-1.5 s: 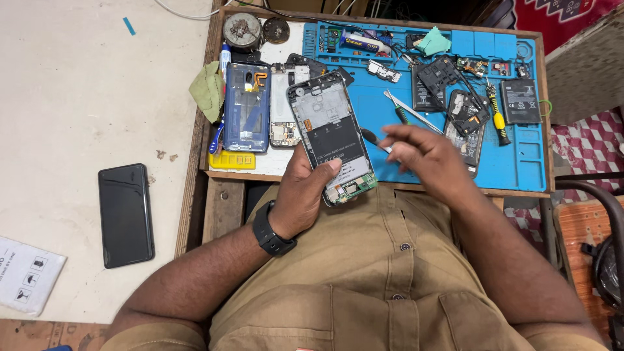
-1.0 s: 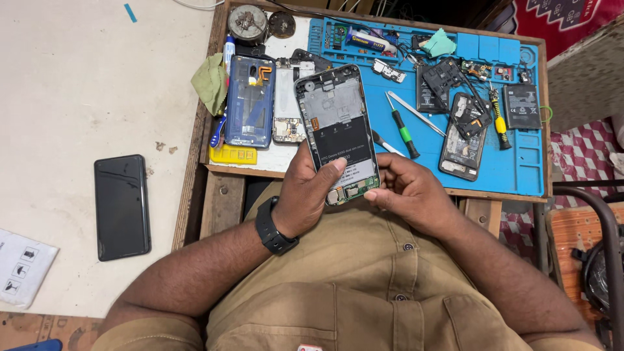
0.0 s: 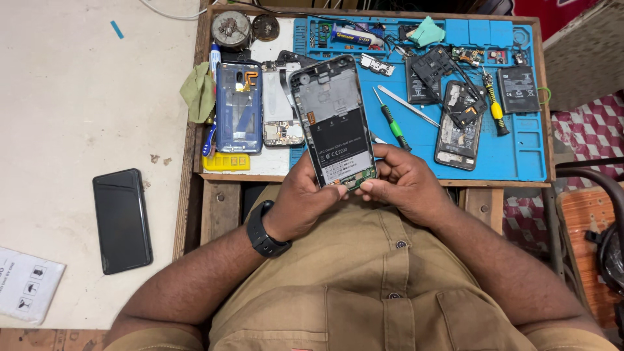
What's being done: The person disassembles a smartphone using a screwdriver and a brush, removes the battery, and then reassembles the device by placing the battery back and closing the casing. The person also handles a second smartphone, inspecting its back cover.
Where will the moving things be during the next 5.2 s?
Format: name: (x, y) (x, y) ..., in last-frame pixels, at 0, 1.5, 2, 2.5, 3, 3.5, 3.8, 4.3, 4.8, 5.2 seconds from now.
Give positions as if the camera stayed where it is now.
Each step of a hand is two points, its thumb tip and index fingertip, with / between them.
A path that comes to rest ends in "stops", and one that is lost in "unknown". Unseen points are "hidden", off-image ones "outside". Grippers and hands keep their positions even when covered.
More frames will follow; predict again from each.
opened smartphone body: (333, 125) (318, 141) (316, 143) (317, 142) (318, 140) (320, 143) (325, 143) (325, 145) (341, 152) (350, 162)
black battery with white strips: (419, 84) (417, 76) (435, 77) (418, 97) (415, 107) (398, 136) (397, 138) (394, 139) (391, 137) (383, 161)
black phone rear frame: (448, 83) (464, 73) (458, 69) stops
left hand: (341, 187)/(344, 156) (333, 197)/(344, 139) (328, 198)/(344, 142) (326, 197)/(344, 141) (328, 194)/(345, 140) (325, 193)/(347, 141) (327, 196)/(350, 146) (328, 195)/(349, 145) (330, 204)/(360, 163) (331, 207)/(364, 176)
right hand: (368, 183)/(359, 158) (402, 95)/(428, 78) (447, 88)/(450, 70) (439, 97)/(437, 83) (435, 113)/(417, 102) (419, 135)/(398, 114) (407, 131)/(403, 115) (403, 137)/(402, 118) (404, 131)/(401, 126) (398, 136)/(398, 134)

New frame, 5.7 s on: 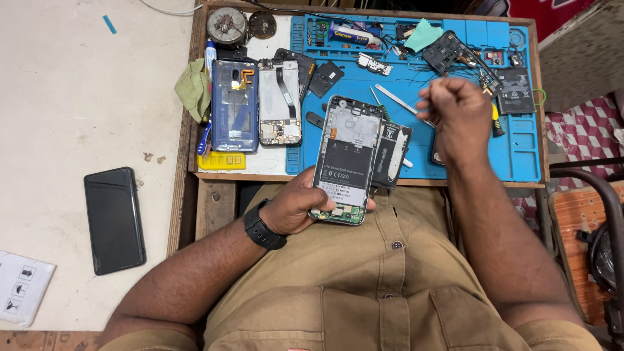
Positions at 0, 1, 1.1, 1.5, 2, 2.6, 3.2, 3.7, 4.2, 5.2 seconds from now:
opened smartphone body: (347, 160) (343, 155) (338, 153) (334, 151) (332, 148) (334, 149) (340, 154) (346, 158) (349, 167) (348, 170)
black battery with white strips: (391, 154) (392, 141) (394, 141) (412, 121) (407, 125) (408, 127) (424, 124) (407, 137) (442, 130) (419, 78)
left hand: (329, 205)/(362, 172) (329, 209)/(364, 163) (331, 208)/(360, 158) (331, 205)/(357, 147) (331, 201)/(355, 147) (329, 198)/(357, 146) (335, 208)/(361, 159) (344, 198)/(363, 175) (345, 203)/(359, 187) (342, 204)/(356, 184)
right hand: (436, 87)/(432, 86) (390, 153)/(380, 145) (394, 150)/(387, 141) (420, 128)/(407, 124) (419, 127)/(404, 131) (420, 133)/(405, 131) (434, 136)/(419, 128) (434, 147)/(407, 145) (461, 138)/(435, 134) (425, 78)/(430, 73)

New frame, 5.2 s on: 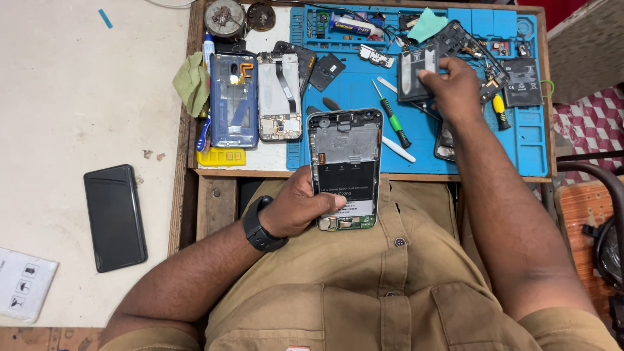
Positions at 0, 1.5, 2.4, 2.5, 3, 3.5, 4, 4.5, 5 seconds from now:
opened smartphone body: (346, 169) (334, 156) (317, 161) (317, 161) (314, 156) (320, 156) (327, 158) (331, 160) (332, 161)
black battery with white strips: (417, 74) (412, 86) stops
black phone rear frame: (470, 59) (462, 53) (324, 154) (319, 155) (353, 141) (336, 142) (322, 160) stops
left hand: (341, 202)/(355, 182) (332, 182)/(344, 166) (294, 146)/(340, 140) (293, 149)/(341, 142) (280, 153)/(335, 139) (303, 168)/(333, 134) (321, 180)/(340, 142) (329, 194)/(341, 139) (326, 198)/(343, 140)
right hand: (423, 75)/(429, 69) (479, 85)/(473, 81) (363, 169)/(362, 146) (352, 187)/(357, 143) (367, 193)/(366, 129) (349, 207)/(358, 128) (353, 214)/(350, 138) (351, 219)/(350, 144) (349, 222)/(350, 144)

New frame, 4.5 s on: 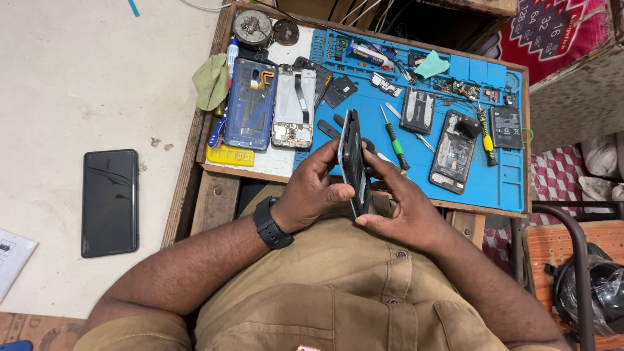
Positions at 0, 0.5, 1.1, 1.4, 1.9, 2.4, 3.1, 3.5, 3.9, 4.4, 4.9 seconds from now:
opened smartphone body: (349, 164) (350, 164) (351, 155) (346, 157) (350, 151) (349, 146) (334, 153) (335, 156) (340, 159) (341, 160) (361, 180)
black phone rear frame: (357, 161) (357, 161) (352, 154) (346, 156) (350, 151) (347, 148) (329, 157) (331, 160) (337, 162) (338, 164) (358, 183)
left hand: (351, 193)/(361, 145) (349, 195)/(363, 146) (352, 176)/(360, 167) (347, 181)/(350, 164) (353, 178)/(360, 163) (349, 169)/(344, 143) (337, 165)/(335, 141) (337, 163)/(331, 137) (339, 165)/(341, 145) (332, 165)/(317, 129) (326, 177)/(328, 152)
right hand: (359, 223)/(366, 151) (357, 225)/(365, 152) (355, 211)/(374, 147) (354, 206)/(374, 147) (400, 174)/(377, 160) (374, 189)/(381, 158) (360, 208)/(362, 168) (358, 210)/(361, 170) (354, 211)/(362, 173) (364, 201)/(368, 174) (384, 208)/(385, 184)

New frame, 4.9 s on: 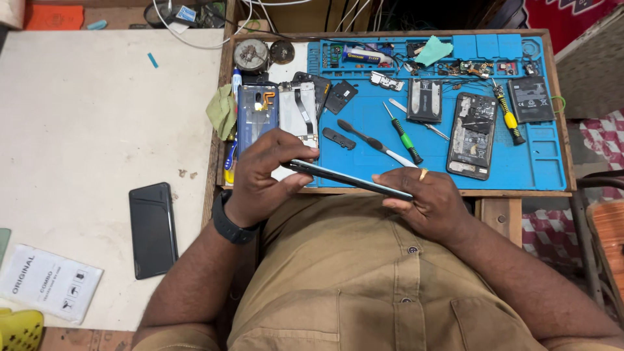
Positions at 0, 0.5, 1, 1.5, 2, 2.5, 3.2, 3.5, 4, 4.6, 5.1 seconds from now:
opened smartphone body: (351, 178) (349, 189) (352, 195) (344, 203) (347, 207) (358, 207) (366, 214) (370, 208) (371, 196) (377, 187) (384, 188)
black phone rear frame: (349, 181) (348, 192) (352, 198) (344, 206) (347, 210) (358, 210) (366, 217) (370, 210) (371, 199) (378, 191) (385, 192)
left hand: (313, 180)/(311, 157) (326, 203)/(318, 179) (344, 211)/(339, 188) (348, 216)/(346, 196) (351, 222)/(347, 202) (351, 225)/(349, 202) (360, 235)/(364, 205) (362, 224)/(366, 197) (359, 215)/(358, 197) (352, 207)/(350, 190) (352, 206)/(350, 192)
right hand: (382, 203)/(380, 179) (379, 206)/(375, 183) (373, 205)/(372, 184) (349, 217)/(354, 194) (351, 219)/(356, 201) (370, 222)/(362, 197) (372, 228)/(369, 204) (375, 225)/(373, 199) (369, 211)/(374, 186) (398, 197)/(402, 177) (412, 200)/(411, 178)

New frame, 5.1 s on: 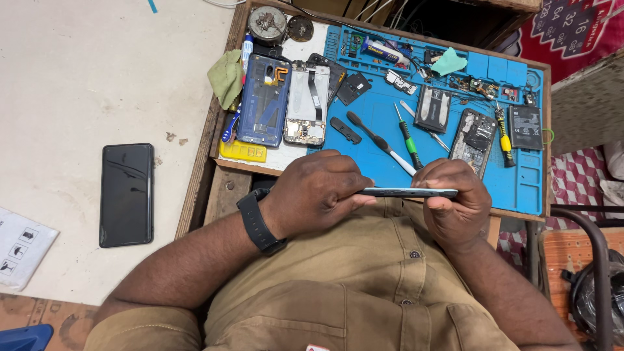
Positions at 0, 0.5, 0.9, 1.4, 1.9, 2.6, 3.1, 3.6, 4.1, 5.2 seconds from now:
opened smartphone body: (406, 191) (408, 194) (405, 198) (408, 197) (411, 185) (410, 185) (406, 181) (409, 182) (405, 180) (392, 173)
black phone rear frame: (406, 195) (408, 198) (405, 201) (408, 200) (411, 189) (410, 188) (406, 184) (408, 185) (405, 183) (394, 175)
left hand: (372, 205)/(370, 190) (378, 208)/(378, 188) (375, 209)/(381, 191) (375, 209)/(375, 193) (372, 199)/(373, 181) (373, 210)/(376, 183) (372, 206)/(374, 178) (373, 212)/(382, 182) (374, 210)/(375, 182) (378, 211)/(374, 182)
right hand: (431, 207)/(431, 185) (439, 212)/(439, 189) (421, 219)/(428, 195) (425, 217)/(429, 194) (458, 199)/(454, 180) (464, 192)/(460, 174) (459, 185)/(451, 169) (463, 181)/(452, 166) (455, 178)/(445, 166) (441, 151)/(423, 149)

